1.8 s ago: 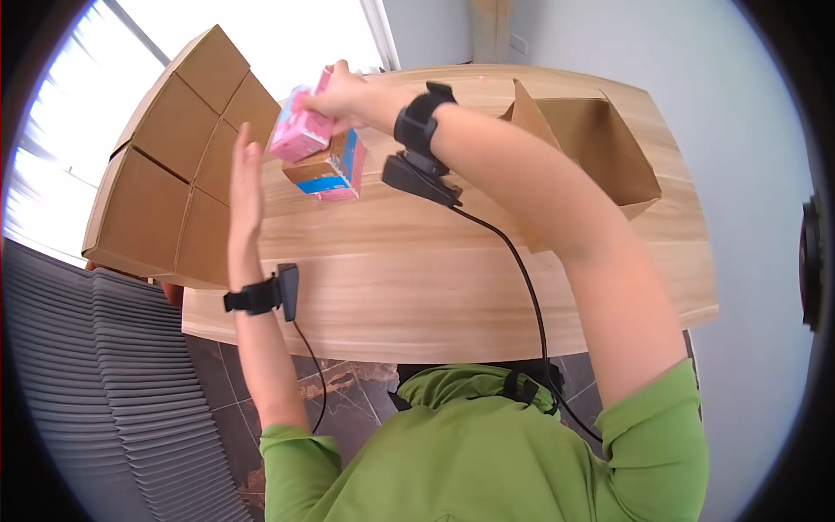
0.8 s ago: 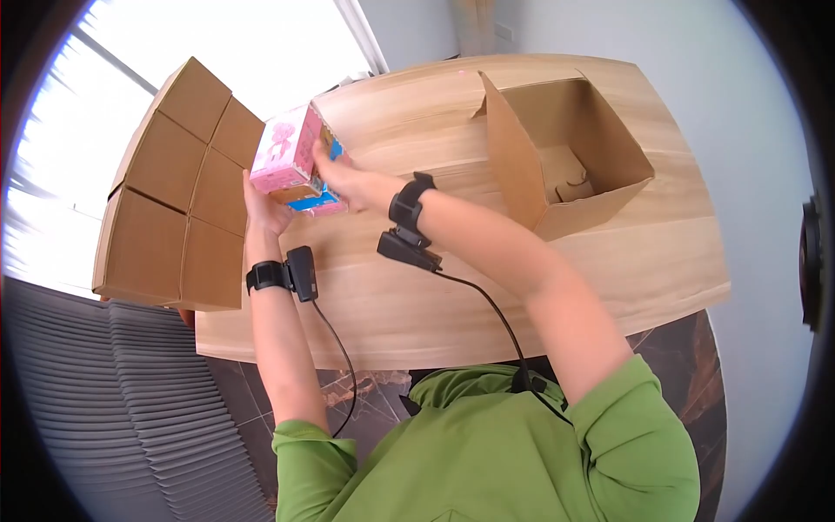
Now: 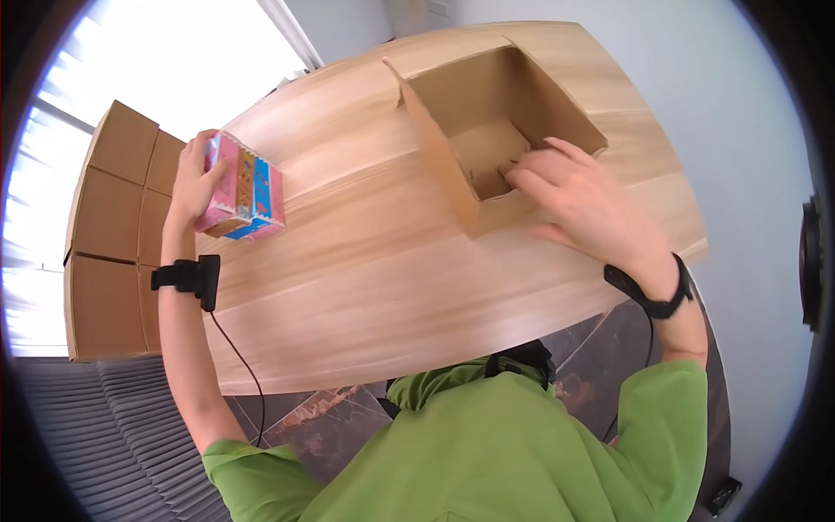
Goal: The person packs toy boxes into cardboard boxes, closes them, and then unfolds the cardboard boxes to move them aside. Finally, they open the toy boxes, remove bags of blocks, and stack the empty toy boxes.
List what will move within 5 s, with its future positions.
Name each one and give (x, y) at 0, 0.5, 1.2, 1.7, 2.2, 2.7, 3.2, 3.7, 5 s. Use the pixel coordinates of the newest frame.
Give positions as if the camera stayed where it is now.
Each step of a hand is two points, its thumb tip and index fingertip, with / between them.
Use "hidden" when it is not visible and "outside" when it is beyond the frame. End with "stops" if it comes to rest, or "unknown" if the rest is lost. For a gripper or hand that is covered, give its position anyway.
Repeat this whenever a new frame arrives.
brown cardboard box: (493, 137) (503, 108) (575, 114) (589, 200) (512, 228) (575, 213) (544, 173) (554, 102) (550, 70)
left hand: (224, 156)/(214, 131) (367, 156)/(333, 67) (491, 188)/(492, 155) (475, 70)/(459, 29) (480, 64)/outside (484, 32)/(473, 40) (449, 76)/(433, 67) (482, 90)/(458, 71) (82, 328)/(67, 332)
right hand: (534, 198)/(531, 175) (634, 51)/(596, 40) (622, 59)/(591, 51) (542, 95)/(515, 98) (516, 90)/(492, 92) (551, 128)/(524, 121) (574, 129)/(536, 124) (630, 126)/(626, 116) (606, 118)/(598, 101)

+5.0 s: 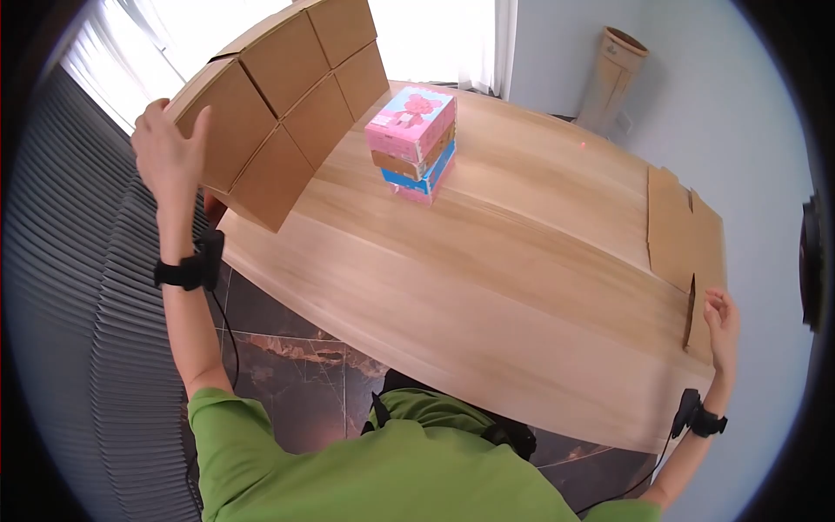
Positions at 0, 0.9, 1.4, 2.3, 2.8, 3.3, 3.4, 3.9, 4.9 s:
pink bear toy box: (411, 121) (411, 121) (411, 121) (432, 114) (442, 110) (465, 107) (470, 134) stops
brown cardboard box: (219, 120) (209, 43) (621, 217) (617, 240) (617, 240) (617, 240) (617, 240) (616, 242) (607, 253)
left hand: (200, 108)/(180, 96) (139, 45)/(127, 38) (586, 262)/(585, 263) (378, 111)/(409, 115) (368, 106)/(389, 107) (443, 130)/(423, 78) (448, 123)/(435, 71) (556, 218)/(562, 216) (578, 190)/(593, 165)
right hand: (709, 307)/(711, 292) (681, 301)/(681, 285) (696, 279)/(693, 263) (476, 144)/(478, 151) (429, 151)/(459, 152) (677, 333)/(672, 322) (707, 305)/(700, 294) (684, 278)/(681, 262) (635, 256)/(638, 214)

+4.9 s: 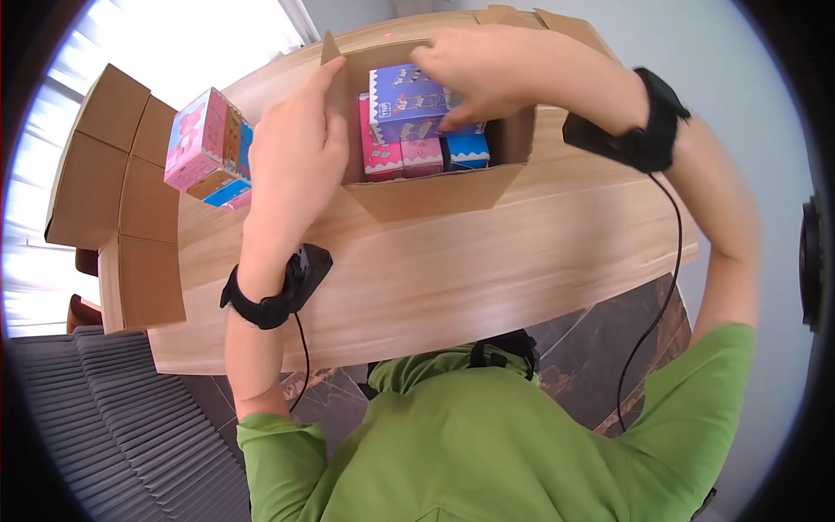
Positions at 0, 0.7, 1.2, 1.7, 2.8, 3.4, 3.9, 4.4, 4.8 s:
brown cardboard box: (431, 137) (435, 137) (435, 137) (435, 137) (452, 144) (467, 159) (460, 150) (412, 144) (412, 144)
purple toy box: (410, 102) (293, 67) (155, 111) (178, 121) (168, 136) stops
blue toy box: (466, 149) (466, 149) (466, 149) (466, 149) (485, 145) (511, 137) (496, 114) outside (206, 38)
left hand: (326, 111)/(334, 71) (293, 113)/outside (166, 122)/(127, 127) (199, 134)/(144, 130) (346, 128)/(330, 115) (413, 114)/(414, 92) (411, 200)/(413, 152) (358, 99)/(321, 53) (246, 78)/(232, 67)
right hand: (462, 120)/(440, 73) (363, 45)/outside (437, 82)/(438, 70) (447, 107)/(455, 105) (474, 123)/(466, 119) (484, 122)/(474, 90) (478, 80)/(448, 59) outside outside

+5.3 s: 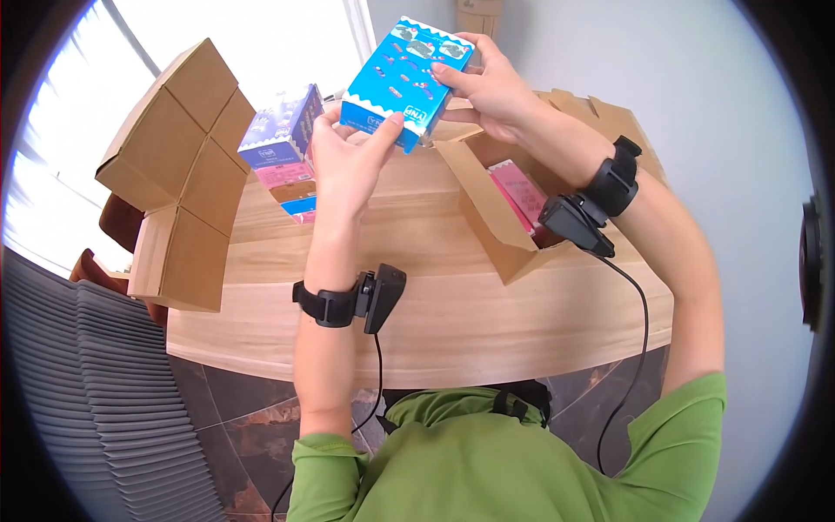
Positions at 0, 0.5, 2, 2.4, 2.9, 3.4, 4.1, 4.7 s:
blue toy box: (407, 82) (394, 85) (386, 72) (394, 73) (394, 63) (427, 79) (439, 93) (438, 126)
left hand: (399, 111)/(348, 107) (386, 115)/(342, 106) (375, 104)/(304, 93) (387, 102)/(318, 99) (388, 90)/(341, 80) (429, 100)/(373, 62) (376, 109)/(374, 95) (390, 114)/(386, 88)
right hand: (428, 71)/(448, 46) (413, 73)/(431, 52) (397, 78)/(432, 51) (407, 73)/(441, 45) (417, 66)/(429, 42) (439, 118)/(423, 94) (512, 65)/(462, 66) (489, 185)/(487, 67)

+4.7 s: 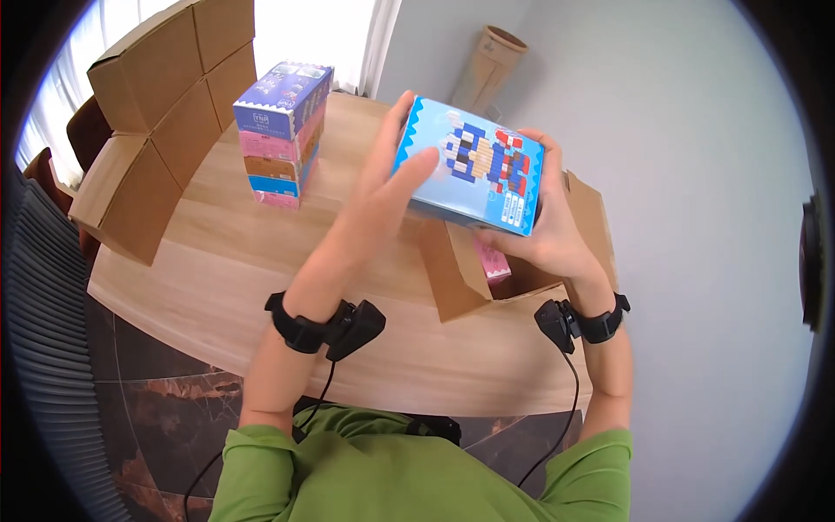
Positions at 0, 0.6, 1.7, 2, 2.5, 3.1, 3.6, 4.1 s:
blue toy box: (470, 167) (369, 231) (362, 186) (378, 199) (343, 182) (347, 210) stops
pair of pink toy boxes: (493, 262) (493, 262) (485, 254) (494, 262) (537, 190) (412, 109) (346, 151) (336, 158)
left hand: (427, 136)/(419, 106) (356, 190)/(359, 195) (370, 210)/(397, 174) (468, 246)/(494, 238) (339, 224)/(366, 191) (380, 133)/(374, 104) (349, 197)/(312, 159) (327, 199)/(289, 179)
right hand: (480, 232)/(520, 127) (497, 235)/(491, 192) (463, 262)/(478, 208) (460, 258)/(463, 207) (555, 175)/(540, 150) (449, 71)/(430, 84) (355, 124)/(363, 123) (344, 143)/(353, 154)

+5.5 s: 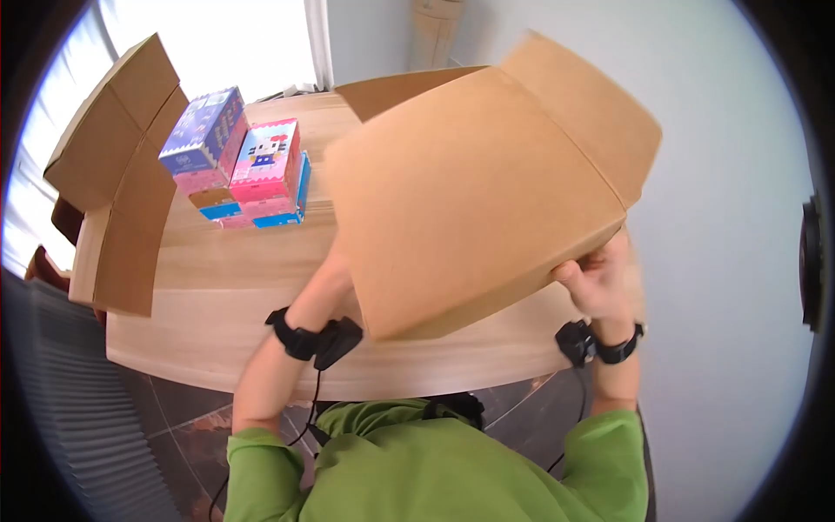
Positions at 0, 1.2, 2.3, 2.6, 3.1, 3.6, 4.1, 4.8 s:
brown cardboard box: (483, 189) (466, 174) (553, 234) (568, 154) (553, 164) (548, 158) stops
brown cardboard box: (115, 261) (115, 261) (115, 261) (115, 261) (115, 261) (115, 261) (111, 264) (74, 281)
left hand: (405, 228)/(395, 183) (398, 102)/(347, 29) (497, 152)/(484, 127) (496, 113)/(491, 106) (517, 170)/(494, 143) (481, 201)/(479, 176) (119, 254)/(102, 244) (73, 394)/(63, 396)
right hand: (538, 267)/(541, 237) (551, 178)/(532, 203) (604, 232)/(586, 223) (643, 227)/(640, 215) (613, 215)/(612, 205) (610, 210)/(616, 190) (558, 252)/(553, 228) (538, 254)/(529, 233)

